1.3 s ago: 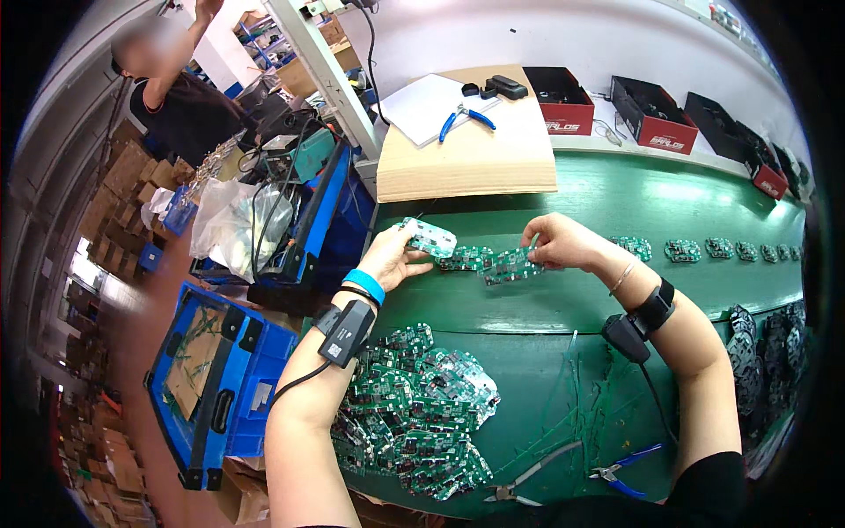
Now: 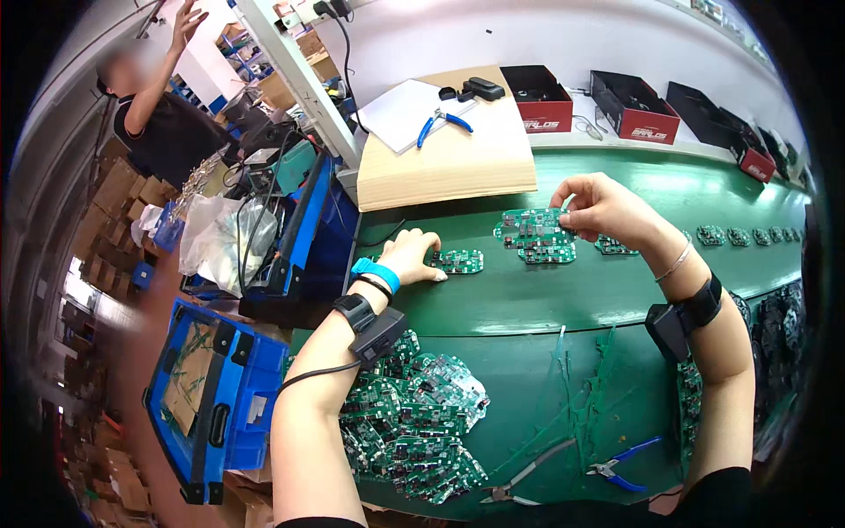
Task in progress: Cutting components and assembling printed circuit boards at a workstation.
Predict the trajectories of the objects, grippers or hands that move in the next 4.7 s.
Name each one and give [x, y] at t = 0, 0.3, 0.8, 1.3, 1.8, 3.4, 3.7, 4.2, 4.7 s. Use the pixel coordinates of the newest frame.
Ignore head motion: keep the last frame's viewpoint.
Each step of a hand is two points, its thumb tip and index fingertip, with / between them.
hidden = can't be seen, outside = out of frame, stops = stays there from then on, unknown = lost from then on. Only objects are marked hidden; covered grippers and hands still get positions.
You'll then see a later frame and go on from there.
small green circuit board: [533, 226] [538, 236] [425, 394] [431, 384] stops
left hand: [441, 282]/[433, 250] [441, 268]/[433, 230] [358, 403]/[357, 391] [398, 475]/[402, 474] [491, 519]/[501, 516] outside outside outside/[574, 526] outside
right hand: [562, 221]/[556, 212] [571, 233]/[562, 220] [457, 400]/[450, 385] [438, 397]/[432, 383] outside [633, 498]/[629, 499] outside/[606, 520] [633, 504]/[631, 495] outside/[662, 527]

